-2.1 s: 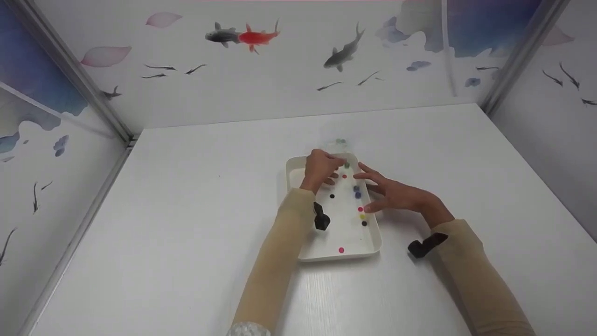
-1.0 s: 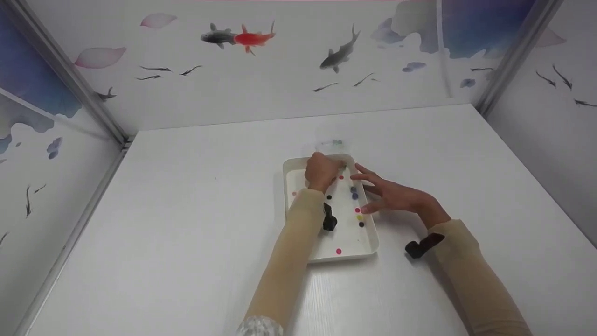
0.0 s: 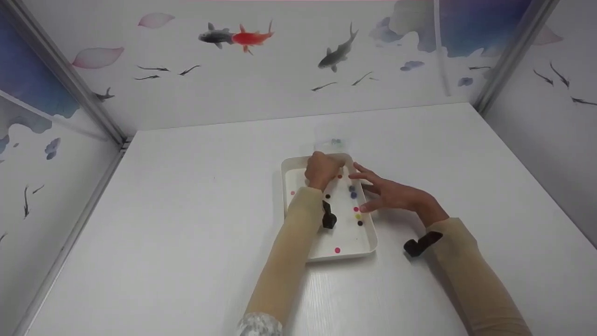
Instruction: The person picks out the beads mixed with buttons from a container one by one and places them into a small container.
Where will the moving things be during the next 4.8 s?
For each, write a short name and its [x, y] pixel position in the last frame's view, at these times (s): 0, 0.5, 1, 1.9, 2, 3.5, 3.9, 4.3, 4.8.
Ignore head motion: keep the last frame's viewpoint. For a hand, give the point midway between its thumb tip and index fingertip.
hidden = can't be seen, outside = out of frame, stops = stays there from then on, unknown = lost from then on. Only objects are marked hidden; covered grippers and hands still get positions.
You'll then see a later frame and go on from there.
left hand: [341, 163] [343, 164] [342, 161] [335, 153] [335, 150] [330, 145] [332, 149] [336, 158] [345, 171]

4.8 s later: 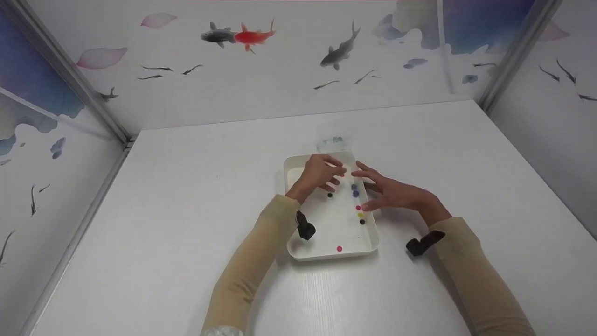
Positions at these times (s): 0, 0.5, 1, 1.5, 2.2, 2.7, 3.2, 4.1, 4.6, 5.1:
left hand: [348, 169] [349, 178] [357, 186] [359, 187] [358, 189] [356, 188] [350, 178] [341, 158] [337, 148] [334, 140]

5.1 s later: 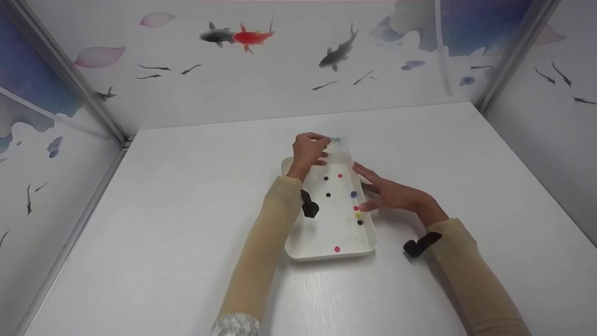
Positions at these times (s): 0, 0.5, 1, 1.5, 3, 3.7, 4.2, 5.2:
left hand: [332, 141] [331, 141] [330, 143] [332, 142] [353, 173] [353, 188] [355, 193] [359, 195]

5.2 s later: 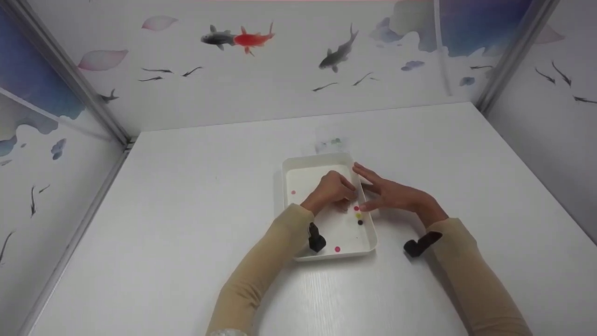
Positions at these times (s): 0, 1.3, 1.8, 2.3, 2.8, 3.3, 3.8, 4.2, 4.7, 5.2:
dark blue bead: [354, 194] hidden hidden hidden hidden [332, 142] [330, 138] hidden hidden hidden
left hand: [360, 195] [350, 187] [346, 176] [343, 165] [340, 151] [338, 145] [336, 140] stops

